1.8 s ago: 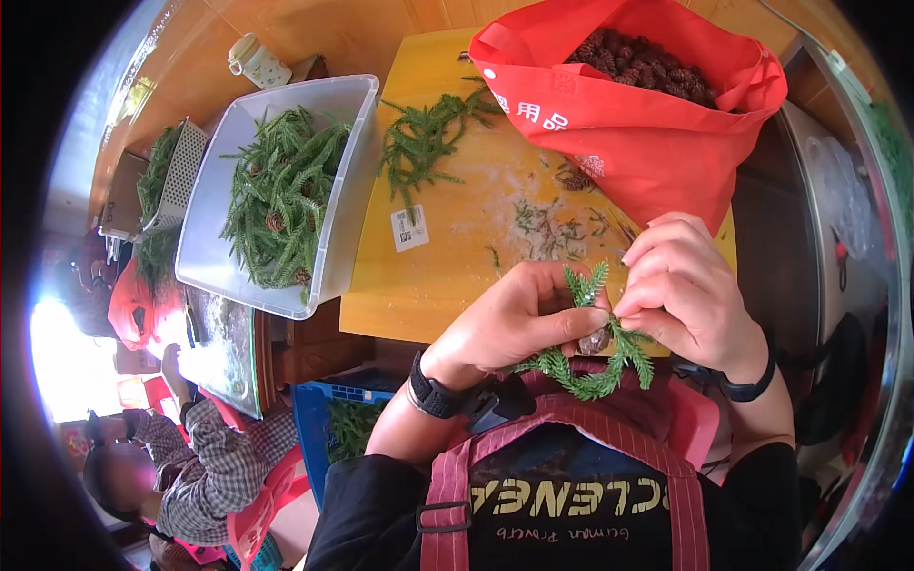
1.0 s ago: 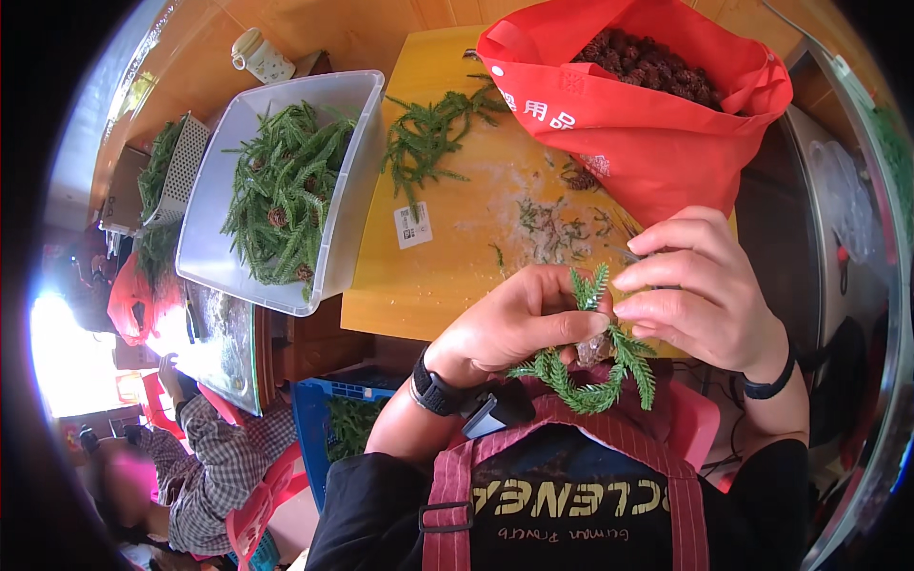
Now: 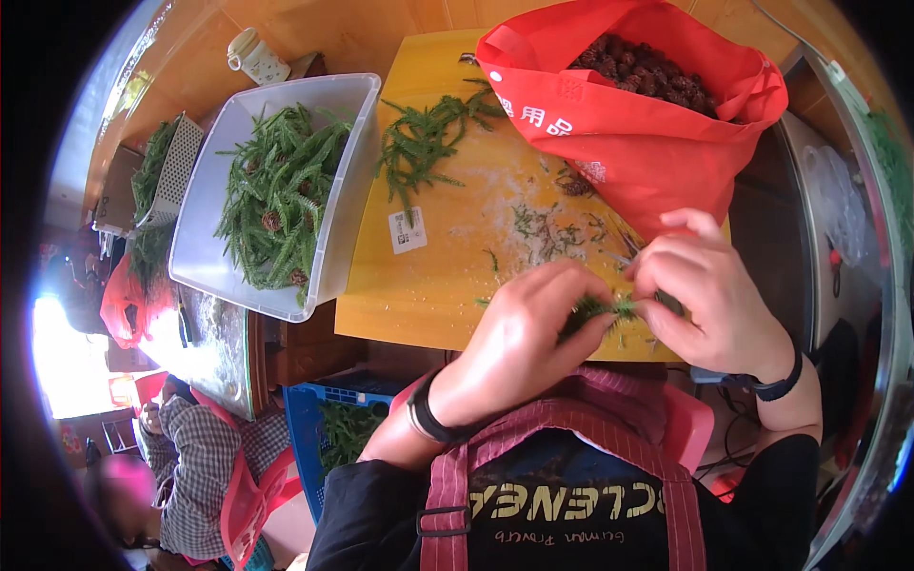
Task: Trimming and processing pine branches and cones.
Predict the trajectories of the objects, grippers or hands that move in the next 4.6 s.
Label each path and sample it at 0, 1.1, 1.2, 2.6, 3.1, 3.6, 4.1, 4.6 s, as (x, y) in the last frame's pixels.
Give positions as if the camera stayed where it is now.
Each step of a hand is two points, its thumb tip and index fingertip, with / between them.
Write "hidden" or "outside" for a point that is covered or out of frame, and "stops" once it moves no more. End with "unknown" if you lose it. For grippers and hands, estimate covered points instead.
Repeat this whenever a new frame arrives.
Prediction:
small pine sprig wreath with cone: (596, 310) (593, 354) (594, 355) (607, 297) (604, 361) (605, 355) (601, 313) (590, 311)
yellow and black needle-nose pliers: (668, 303) (668, 303) (668, 303) (668, 303) (668, 303) (668, 303) (668, 303) (651, 271)
left hand: (602, 309)/(601, 289) (605, 322)/(611, 317) (606, 324)/(612, 319) (606, 295)/(599, 274) (619, 325)/(618, 324) (617, 317)/(619, 316) (595, 292)/(597, 280) (586, 285)/(595, 264)
right hand: (645, 309)/(651, 297) (642, 336)/(646, 300) (642, 336)/(647, 301) (640, 299)/(651, 288) (658, 321)/(651, 304) (659, 310)/(654, 296) (673, 264)/(655, 239) (661, 323)/(671, 257)

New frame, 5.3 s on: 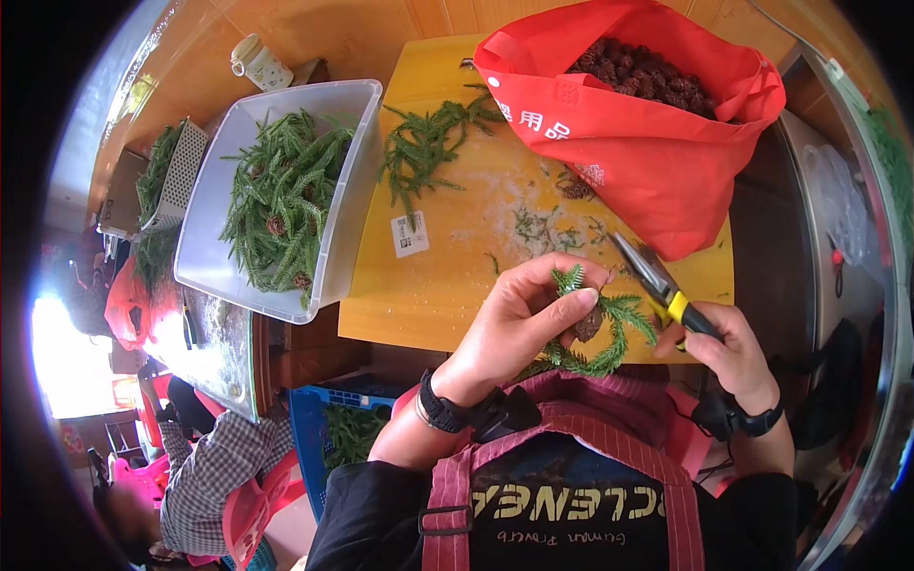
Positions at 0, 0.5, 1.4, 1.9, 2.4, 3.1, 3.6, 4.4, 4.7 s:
small pine sprig wreath with cone: (590, 324) (592, 327) (581, 322) (592, 304) (620, 328) (578, 317) (580, 292) (580, 255) (584, 257)
yellow and black needle-nose pliers: (671, 301) (647, 291) (650, 263) (630, 246) (614, 236) (706, 301) (644, 334) (640, 323) (642, 308)
left hand: (587, 295)/(600, 280) (595, 298)/(607, 287) (583, 293)/(597, 281) (571, 292)/(598, 263) (596, 320)/(603, 266) (569, 319)/(565, 279) (564, 295)/(559, 271) (558, 284)/(553, 272) (567, 293)/(558, 274)
right hand: (686, 336)/(666, 333) (664, 334)/(641, 317) (660, 301)/(668, 303) (620, 307)/(630, 283) (609, 303)/(610, 289) (678, 346)/(679, 342) (642, 375)/(644, 366) (630, 369)/(651, 349) (629, 362)/(652, 339)

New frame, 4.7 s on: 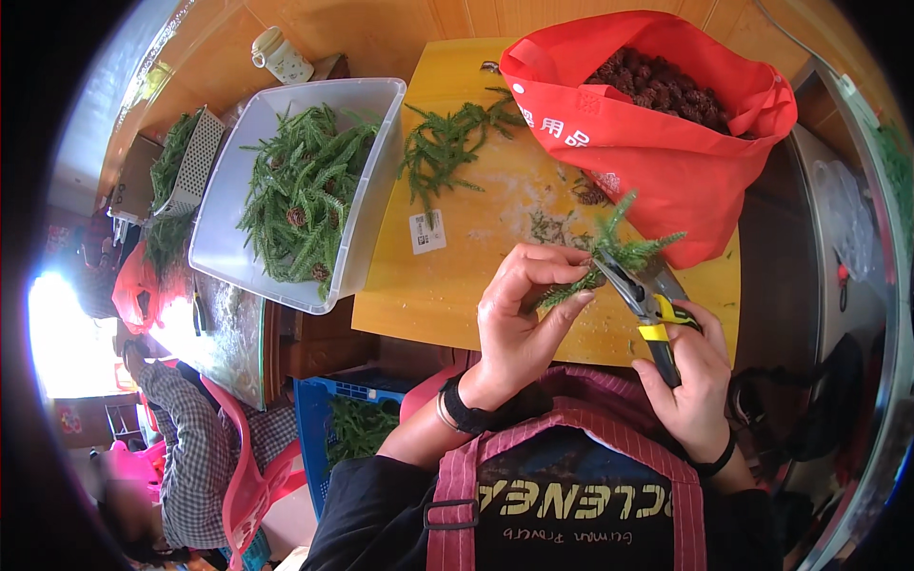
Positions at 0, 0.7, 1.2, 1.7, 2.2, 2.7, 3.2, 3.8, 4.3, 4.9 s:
small pine sprig wreath with cone: (600, 261) (608, 261) (597, 254) (595, 249) (598, 256) (583, 274) (583, 282) (581, 315) (578, 328) (578, 319)
yellow and black needle-nose pliers: (651, 313) (634, 309) (619, 293) (608, 286) (612, 293) (613, 279) (665, 264) (668, 288) (675, 301) (680, 311)
left hand: (582, 295)/(574, 276) (581, 298)/(572, 284) (575, 297)/(563, 279) (573, 297)/(563, 281) (572, 298)/(557, 284) (564, 279)/(560, 266) (563, 280)/(559, 266) (576, 289)/(579, 278) (578, 297)/(585, 289) (587, 328)/(584, 297)
right hand: (637, 364)/(660, 343) (633, 353)/(658, 336) (621, 349)/(645, 317) (612, 349)/(637, 315) (618, 342)/(638, 316) (616, 335)/(641, 320) (673, 299)/(683, 287) (677, 333)/(693, 313) (689, 351)/(694, 323) (692, 354)/(716, 339)

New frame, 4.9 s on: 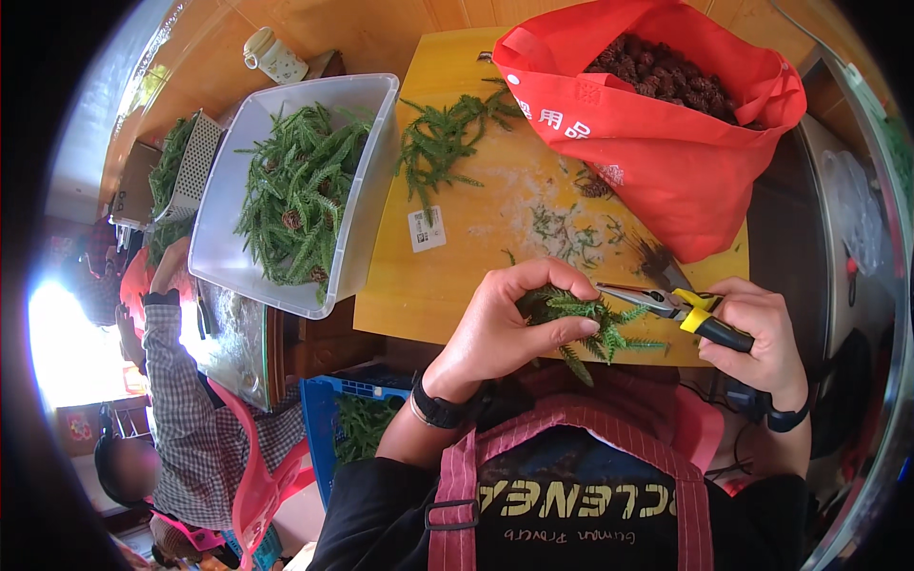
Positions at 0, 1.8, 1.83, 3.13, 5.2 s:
small pine sprig wreath with cone: (580, 320) (581, 337) (582, 336) (590, 365) (592, 339)
yellow and black needle-nose pliers: (687, 310) (688, 315) (688, 315) (703, 383) (682, 323)
left hand: (589, 330)/(586, 297) (589, 323)/(583, 308) (590, 324)/(583, 309) (593, 376)/(605, 345) (598, 333)/(591, 315)
right hand: (699, 354)/(724, 339) (700, 363)/(724, 341) (701, 363)/(725, 341) (747, 365)/(735, 399) (697, 358)/(719, 339)

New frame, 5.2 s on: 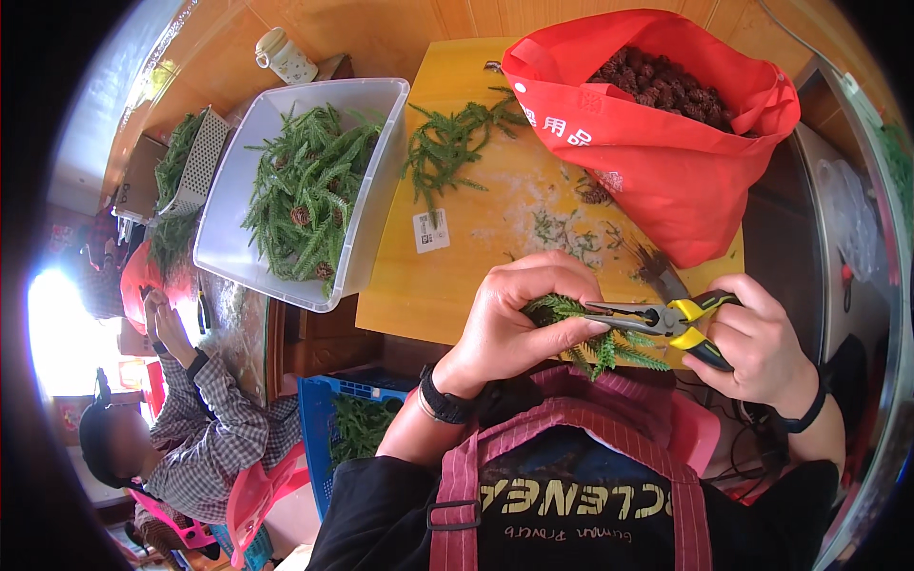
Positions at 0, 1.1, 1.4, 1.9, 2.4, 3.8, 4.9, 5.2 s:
small pine sprig wreath with cone: (591, 334) (593, 326) (594, 325) (590, 334) (591, 344) (551, 299) hidden hidden
yellow and black needle-nose pliers: (678, 323) (678, 325) (679, 326) (692, 322) (693, 328) (720, 260) (714, 298) hidden
left hand: (597, 329)/(590, 311) (603, 323)/(596, 308) (607, 326)/(600, 306) (608, 360)/(588, 322) (605, 367)/(590, 334) (538, 272)/(531, 251) (462, 148)/(474, 128) (609, 206)/(610, 194)
right hand: (692, 356)/(714, 338) (685, 371)/(702, 343) (689, 371)/(708, 345) (707, 354)/(721, 324) (714, 350)/(731, 329) (727, 294)/(733, 291) (721, 335)/(732, 323) (659, 273)/(663, 266)

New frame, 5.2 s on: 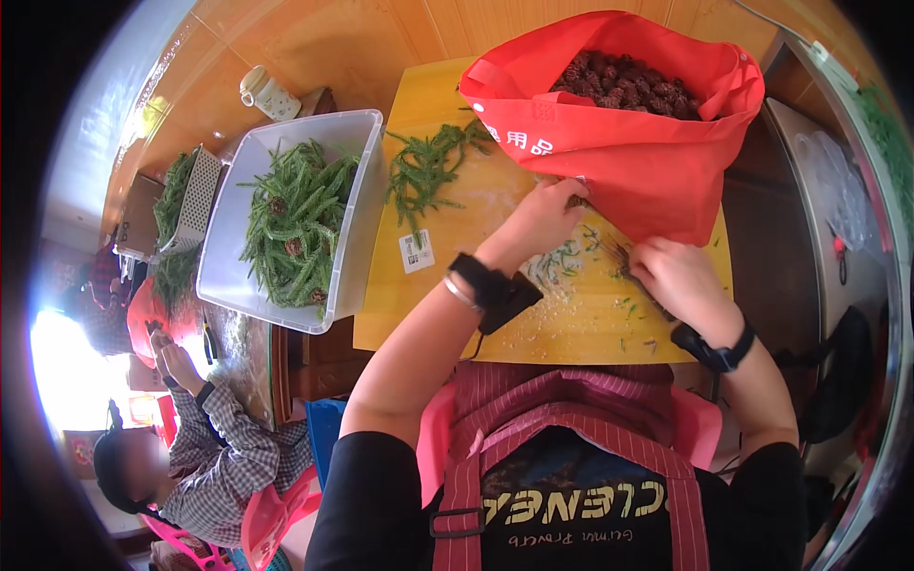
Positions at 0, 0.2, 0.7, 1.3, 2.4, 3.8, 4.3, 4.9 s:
small brown pine cone: (576, 201) (572, 205) (562, 214) (530, 268) (538, 270) (573, 279) (571, 293) (572, 300)
left hand: (585, 210)/(587, 199) (579, 217)/(583, 206) (558, 223)/(553, 203) (529, 277)/(536, 254) (541, 285)/(545, 248) (559, 285)/(577, 255) (559, 308)/(573, 270) (556, 308)/(575, 279)
right hand: (641, 270)/(645, 263) (615, 254)/(619, 247) (612, 240)/(616, 237) (620, 239)/(625, 234) (615, 221)/(616, 212) (597, 279)/(609, 269) (590, 289)/(602, 280) (588, 302)/(605, 291)

